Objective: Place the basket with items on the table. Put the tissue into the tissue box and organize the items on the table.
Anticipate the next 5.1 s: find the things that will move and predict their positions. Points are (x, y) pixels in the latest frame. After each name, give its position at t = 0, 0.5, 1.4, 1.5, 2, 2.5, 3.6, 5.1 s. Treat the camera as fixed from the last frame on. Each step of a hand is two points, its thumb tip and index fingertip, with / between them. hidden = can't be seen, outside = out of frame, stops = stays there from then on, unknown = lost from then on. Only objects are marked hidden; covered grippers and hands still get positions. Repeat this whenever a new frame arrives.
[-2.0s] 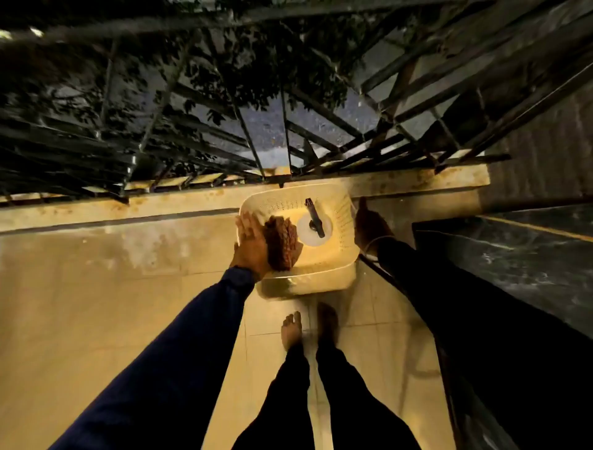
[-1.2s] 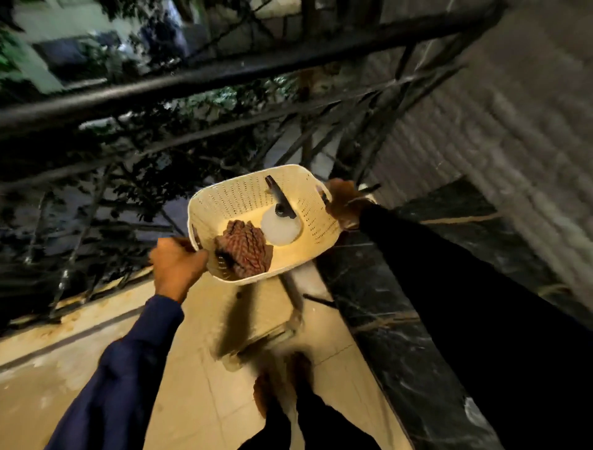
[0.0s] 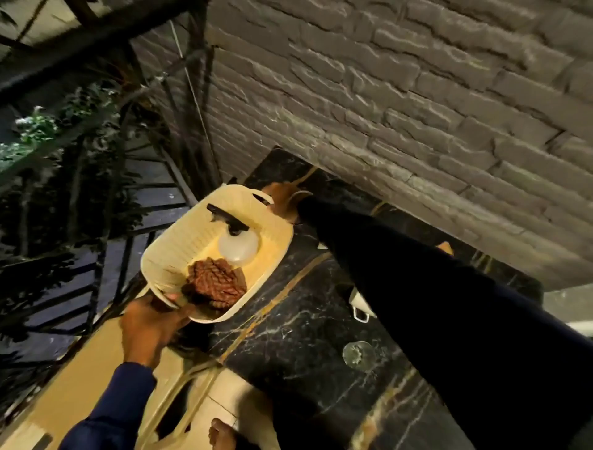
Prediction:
cream perforated plastic basket: (218, 252) (240, 239) stops
white tissue: (322, 245) (322, 245) (342, 247) (357, 240) (418, 245) (402, 264) (400, 255) (400, 255)
wooden tissue holder: (446, 249) (446, 249) (443, 266) (444, 264) (410, 265) (402, 272) (397, 261) (397, 261)
white mug: (361, 303) (361, 303) (361, 303) (361, 303) (361, 303) (361, 303) (376, 301) (45, 447)
small clear drinking glass: (359, 355) (359, 355) (359, 355) (359, 355) (359, 355) (359, 355) (359, 355) (114, 392)
left hand: (197, 313)/(183, 306) (248, 225)/(236, 214) (352, 240)/(351, 234) (368, 233)/(367, 226) (426, 239)/(426, 231) (414, 257)/(418, 228) (373, 317)/(390, 291) outside/(15, 444)
right hand: (267, 208)/(266, 200) (339, 211)/(344, 209) (446, 287)/(464, 261) (460, 274)/(460, 264) (414, 268)/(425, 265) (414, 276)/(415, 273) (387, 386)/(388, 337) (101, 430)/(91, 392)

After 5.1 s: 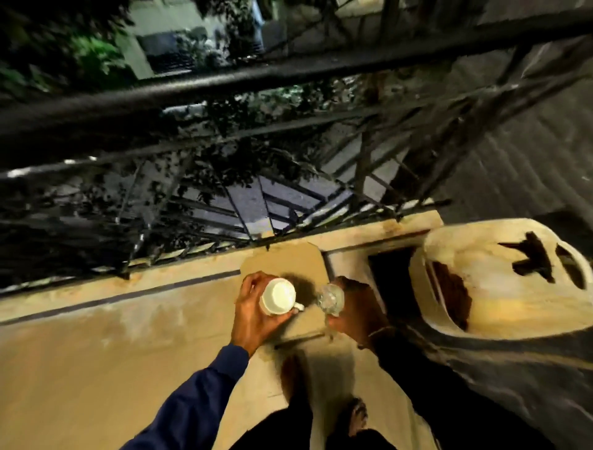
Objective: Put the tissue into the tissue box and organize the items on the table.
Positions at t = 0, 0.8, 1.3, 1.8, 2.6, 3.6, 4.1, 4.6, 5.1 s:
white tissue: outside outside outside outside outside outside (306, 241) (256, 299) (266, 298)
wooden tissue holder: outside outside outside outside outside outside (311, 245) (259, 300) (267, 296)
white mug: (279, 296) (263, 267) (261, 263) hidden hidden (261, 265) stops
white mug: outside outside outside outside outside outside (374, 271) (306, 280) (303, 290)
small clear drinking glass: (330, 299) (298, 258) stops
left hand: (298, 311)/(278, 281) (275, 270)/(260, 254) (275, 270)/(255, 251) (388, 221)/(391, 210) outside outside (326, 274)/(299, 272) (265, 310)/(258, 311) (277, 294)/(262, 299)
right hand: (325, 319)/(328, 288) (292, 266)/(295, 252) (292, 267)/(302, 242) (419, 235)/(421, 238) outside outside (358, 301)/(380, 250) (294, 294)/(308, 265) (301, 297)/(308, 273)

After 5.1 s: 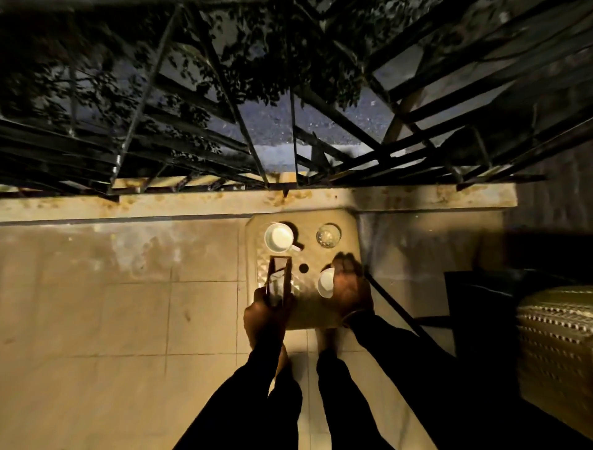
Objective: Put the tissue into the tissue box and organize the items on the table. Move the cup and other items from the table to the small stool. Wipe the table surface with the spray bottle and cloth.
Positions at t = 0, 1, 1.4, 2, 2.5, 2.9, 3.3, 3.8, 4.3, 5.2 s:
red checked cloth: outside outside outside outside (542, 373) outside outside outside outside outside
wooden tissue holder: (279, 282) hidden hidden (333, 325) (333, 325) hidden hidden hidden hidden hidden
left hand: (294, 291)/(272, 290) (469, 337)/(440, 277) outside outside (569, 404)/(591, 337) outside unknown
right hand: (324, 296)/(341, 264) (580, 388)/outside outside outside outside outside unknown

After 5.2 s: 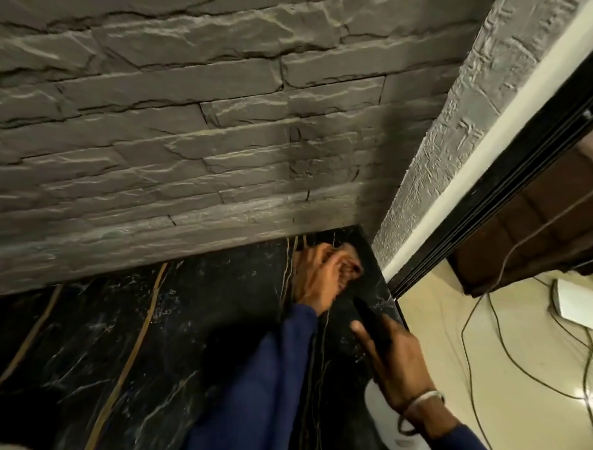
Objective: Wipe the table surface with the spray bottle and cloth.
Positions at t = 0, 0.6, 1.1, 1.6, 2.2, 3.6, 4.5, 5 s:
red checked cloth: (341, 264) (306, 305) (162, 371) (343, 365) outside outside outside outside
white spray bottle with black trigger: (389, 394) outside outside outside outside outside outside outside
left hand: (336, 271)/(337, 256) (306, 315)/(304, 288) (167, 394)/(152, 363) (355, 384)/(343, 344) outside outside outside outside
right hand: (352, 323)/(352, 305) (308, 442)/(313, 397) outside outside outside outside outside outside

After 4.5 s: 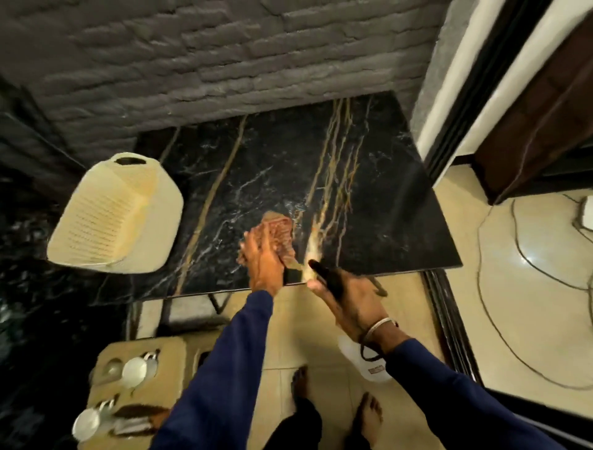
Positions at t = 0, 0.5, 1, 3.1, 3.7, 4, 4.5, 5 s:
cream perforated plastic basket: (116, 218) (116, 218) (116, 218) (116, 218) (116, 218) (116, 218) (116, 218) (136, 249)
red checked cloth: (275, 237) (252, 212) (203, 184) (178, 139) (245, 130) (221, 140) (217, 148) (217, 148)
white spray bottle with black trigger: (359, 341) (290, 285) (257, 223) (254, 150) (294, 134) (277, 126) stops
left hand: (268, 256)/(262, 227) (262, 236)/(251, 205) (208, 199)/(189, 179) (187, 150)/(170, 138) (247, 141)/(239, 139) (223, 153)/(212, 153) (182, 133)/(178, 135) (53, 228)/(44, 233)
right hand: (310, 280)/(314, 269) (237, 227)/(242, 215) (197, 160)/(218, 173) (203, 98)/(217, 115) (273, 94)/(282, 92) (261, 92)/(271, 85) (241, 122)/(258, 118) (116, 201)/(141, 194)

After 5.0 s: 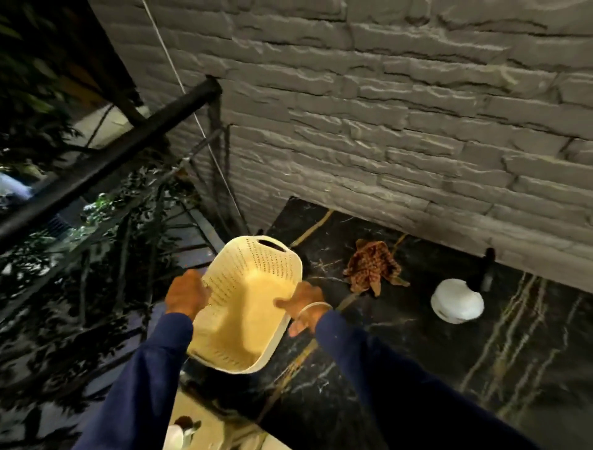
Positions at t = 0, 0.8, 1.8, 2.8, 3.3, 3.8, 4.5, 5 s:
cream perforated plastic basket: (246, 304) (493, 416) (568, 447) stops
red checked cloth: (372, 266) (372, 266) (372, 266) (334, 250) (244, 282) (320, 328) (353, 393) (216, 347)
white spray bottle with black trigger: (460, 297) (460, 297) (460, 297) (389, 318) (343, 357) (402, 446) outside outside
left hand: (208, 288)/(199, 285) (475, 433)/(463, 402) (391, 314)/(389, 286) (336, 251)/(342, 238) (246, 282)/(247, 274) (336, 341)/(343, 329) (376, 444)/(375, 415) (226, 365)/(232, 337)
right hand: (271, 300)/(292, 293) outside (476, 299)/(518, 289) (363, 264)/(362, 246) (300, 304)/(295, 284) (345, 383)/(338, 362) outside/(358, 414) outside/(267, 448)

